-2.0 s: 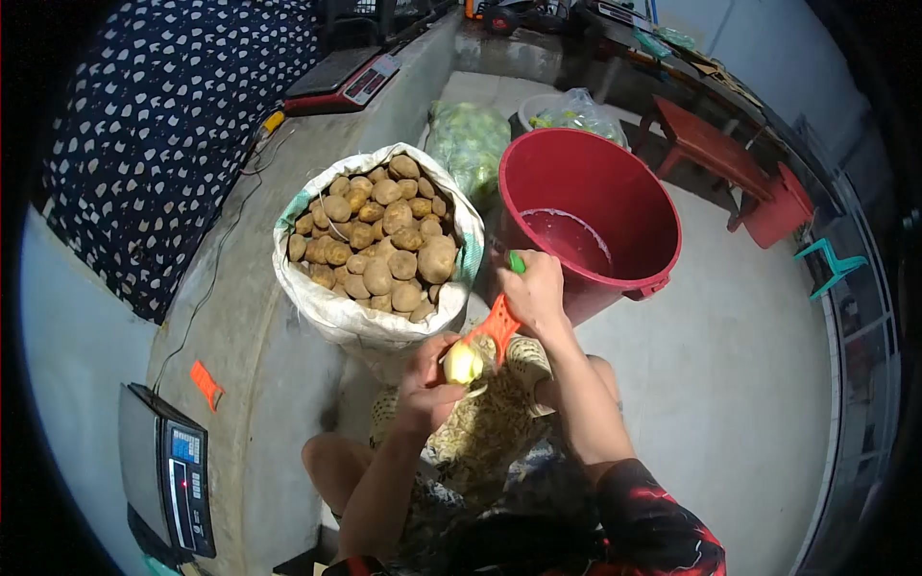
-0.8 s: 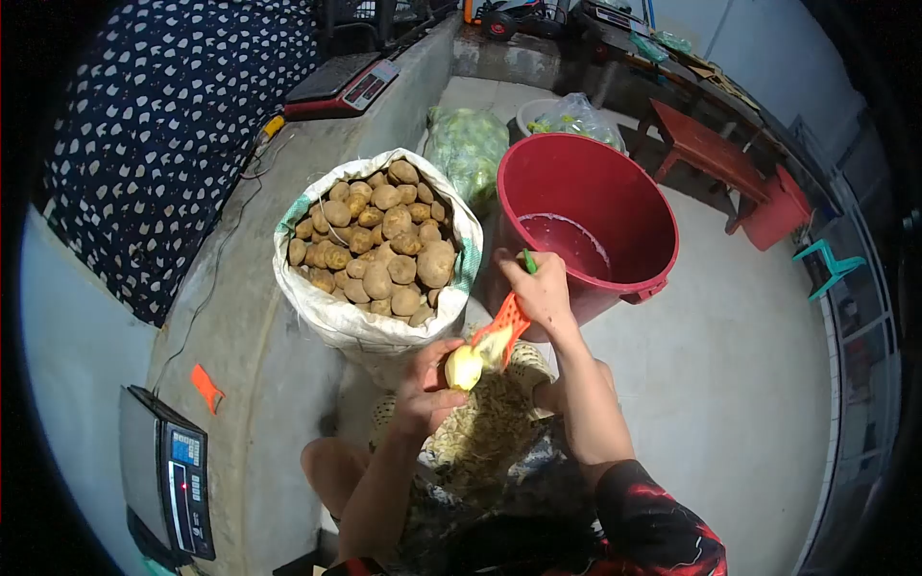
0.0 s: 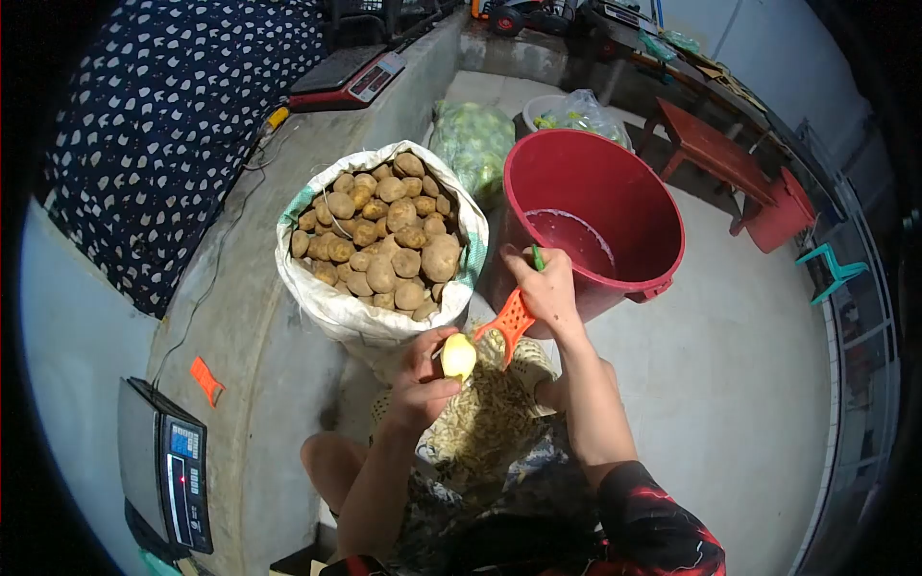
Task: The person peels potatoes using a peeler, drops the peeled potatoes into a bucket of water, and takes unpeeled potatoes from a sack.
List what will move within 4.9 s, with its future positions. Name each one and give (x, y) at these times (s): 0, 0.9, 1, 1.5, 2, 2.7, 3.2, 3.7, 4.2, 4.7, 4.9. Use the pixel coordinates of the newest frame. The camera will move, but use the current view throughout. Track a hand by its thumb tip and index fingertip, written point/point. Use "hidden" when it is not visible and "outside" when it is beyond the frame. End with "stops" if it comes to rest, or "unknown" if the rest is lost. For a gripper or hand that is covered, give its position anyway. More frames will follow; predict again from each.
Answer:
orange vegetable peeler: (511, 320) (496, 346) (506, 312) (497, 341) (503, 316) (507, 310) (498, 335) (505, 321) (500, 332) (509, 314) (506, 316)
green-handled knife: (537, 258) (518, 280) (529, 256) (522, 269) (528, 257) (534, 256) (519, 267) (513, 264) (523, 266) stops
oval potato: (458, 357) (463, 361) (459, 367) (459, 360) (459, 357) (441, 344) (460, 367) (468, 373) (460, 362) (442, 350) (435, 350)
left hand: (455, 390)/(452, 330) (455, 394)/(457, 335) (443, 396)/(456, 338) (449, 389)/(456, 335) (447, 384)/(447, 332) (438, 358)/(435, 324) (470, 390)/(458, 344) (480, 397)/(464, 353) (464, 383)/(450, 347) (448, 368)/(427, 329) (443, 365)/(423, 332)
right hand: (509, 256)/(517, 273) (495, 273)/(513, 281) (506, 253)/(520, 270) (492, 266)/(510, 287) (508, 254)/(523, 273) (509, 249)/(521, 272) (492, 265)/(509, 283) (492, 268)/(511, 285) (492, 264)/(507, 283) (505, 254)/(526, 283) (502, 259)/(516, 281)

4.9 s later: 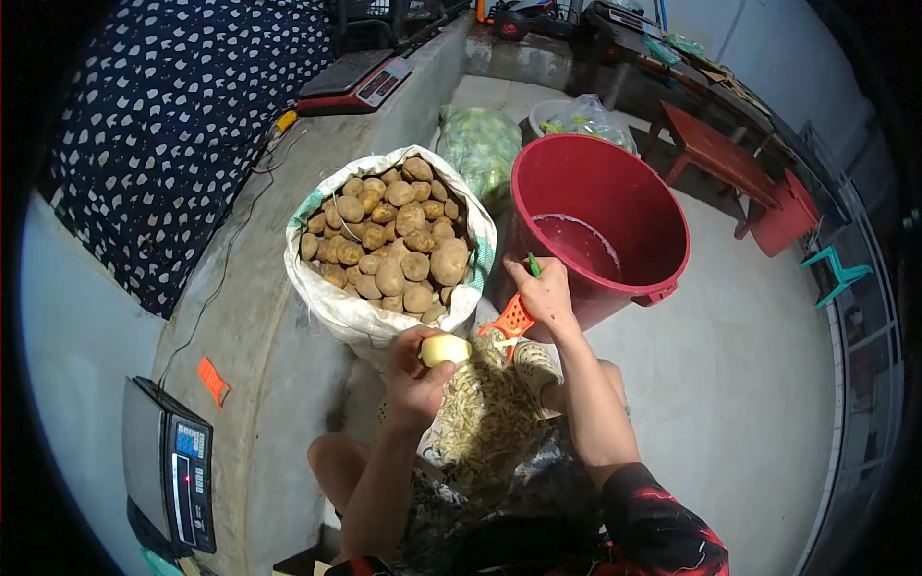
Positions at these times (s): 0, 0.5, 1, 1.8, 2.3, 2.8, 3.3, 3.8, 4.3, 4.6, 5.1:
orange vegetable peeler: (514, 318) (478, 390) (498, 367) (511, 316) (523, 314) (551, 304) (620, 294) (623, 295) (602, 292) (602, 296) (564, 301)
green-handled knife: (533, 265) (455, 339) (488, 301) (532, 262) (552, 259) (585, 255) (653, 249) (654, 247) (634, 244) (634, 247) (596, 249)
oval potato: (445, 351) (422, 339) (425, 342) (469, 365) (455, 359) (453, 347) (582, 246) hidden hidden hidden hidden
round potato: (308, 246) (308, 246) (308, 246) (308, 246) (308, 246) (308, 246) (308, 246) (308, 246) (322, 249) (332, 251) (354, 255)
left hand: (453, 366)/(433, 334) (432, 355)/(405, 332) (435, 360)/(408, 333) (474, 383)/(460, 350) (432, 360)/(452, 343) (426, 333)/(463, 336) (590, 253)/(582, 229) (385, 226)/(380, 219) (320, 258)/(303, 245) (321, 242)/(307, 239) (341, 267)/(350, 241)
right hand: (510, 263)/(524, 284) (462, 341)/(451, 329) (472, 313)/(488, 322) (513, 257)/(522, 278) (529, 248)/(538, 276) (560, 241)/(564, 269) (632, 230)/(632, 253) (633, 229)/(634, 255) (610, 229)/(616, 259) (612, 233)/(614, 262) (571, 240)/(571, 264)

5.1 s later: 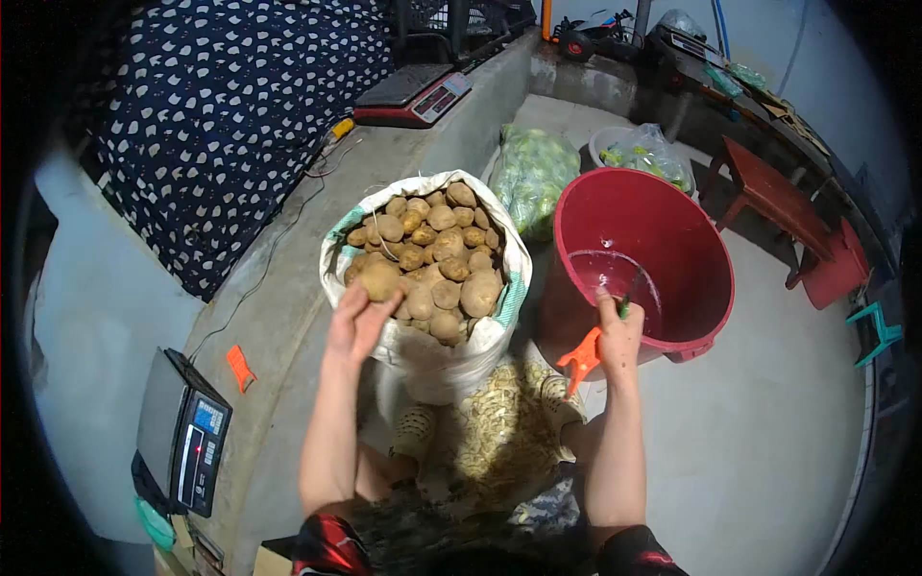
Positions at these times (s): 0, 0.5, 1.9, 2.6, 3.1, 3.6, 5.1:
orange vegetable peeler: (583, 354) (518, 370) (507, 387) (518, 379) (522, 371) (527, 380) (524, 370)
green-handled knife: (625, 304) (551, 319) (540, 326) (549, 318) stops
round potato: (379, 281) (470, 384) (480, 401) (474, 401) (476, 407) stops
left hand: (364, 292)/(378, 266) (472, 401)/(469, 359) (474, 423)/(477, 375) (470, 425)/(480, 380) stops
right hand: (600, 291)/(597, 316) (528, 307)/(536, 338) (521, 314)/(532, 334) (533, 309)/(540, 336) (528, 306)/(542, 328) (536, 313)/(546, 335) (534, 312)/(544, 326)

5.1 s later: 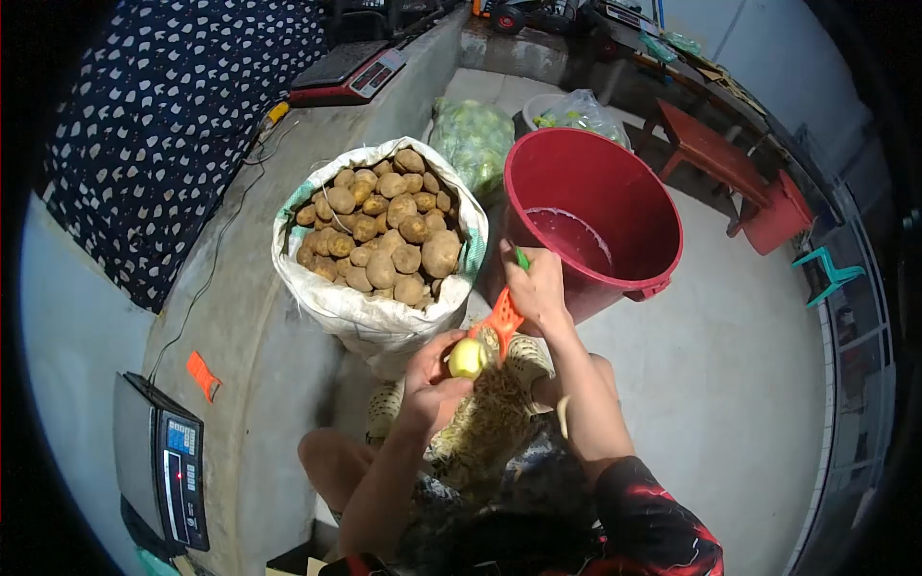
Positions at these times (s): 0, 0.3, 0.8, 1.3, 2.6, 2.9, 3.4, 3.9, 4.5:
orange vegetable peeler: (503, 317) (500, 323) (506, 318) (496, 336) (508, 319) (512, 312) (505, 331) (490, 330) (490, 329)
green-handled knife: (521, 258) (522, 261) (529, 258) (516, 268) (530, 257) (533, 255) (534, 266) (526, 279) (518, 266)
round potato: (467, 360) (464, 360) (462, 355) (466, 358) (457, 359) (462, 364) (458, 354) (450, 341) (449, 354)
left hand: (465, 382)/(465, 335) (464, 382)/(464, 335) (459, 380)/(465, 331) (464, 384)/(461, 333) (445, 383)/(457, 334) (451, 388)/(459, 335) (446, 372)/(456, 328) (436, 357)/(442, 325) (461, 371)/(451, 330)

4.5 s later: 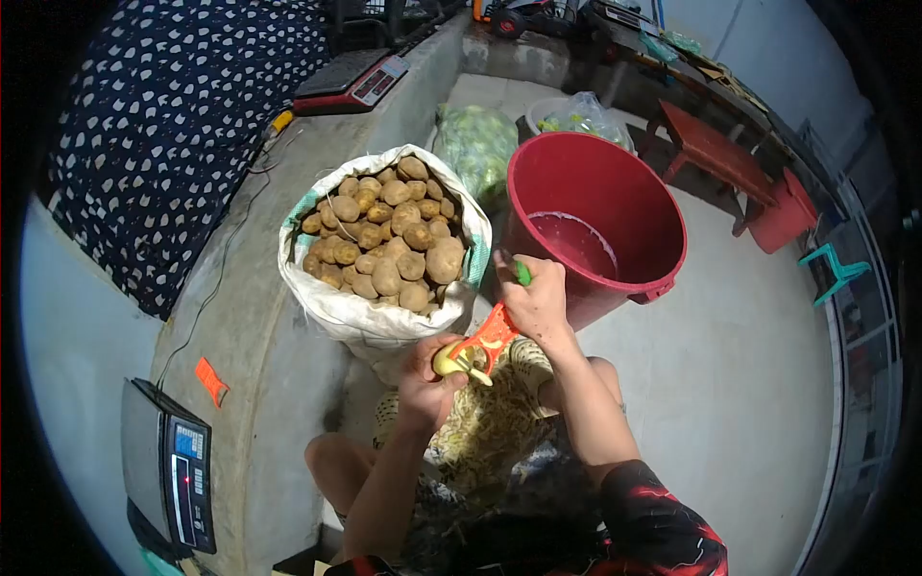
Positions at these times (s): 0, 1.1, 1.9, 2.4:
orange vegetable peeler: (493, 334) (510, 313) (501, 335) (509, 308)
green-handled knife: (520, 272) (537, 259) (528, 271) (545, 260)
left hand: (465, 376)/(454, 336) (454, 376)/(455, 342) (451, 368)/(454, 338) (424, 352)/(453, 336)
right hand: (502, 267)/(514, 279) (521, 260)/(529, 268) (506, 270)/(512, 282) (527, 240)/(540, 269)

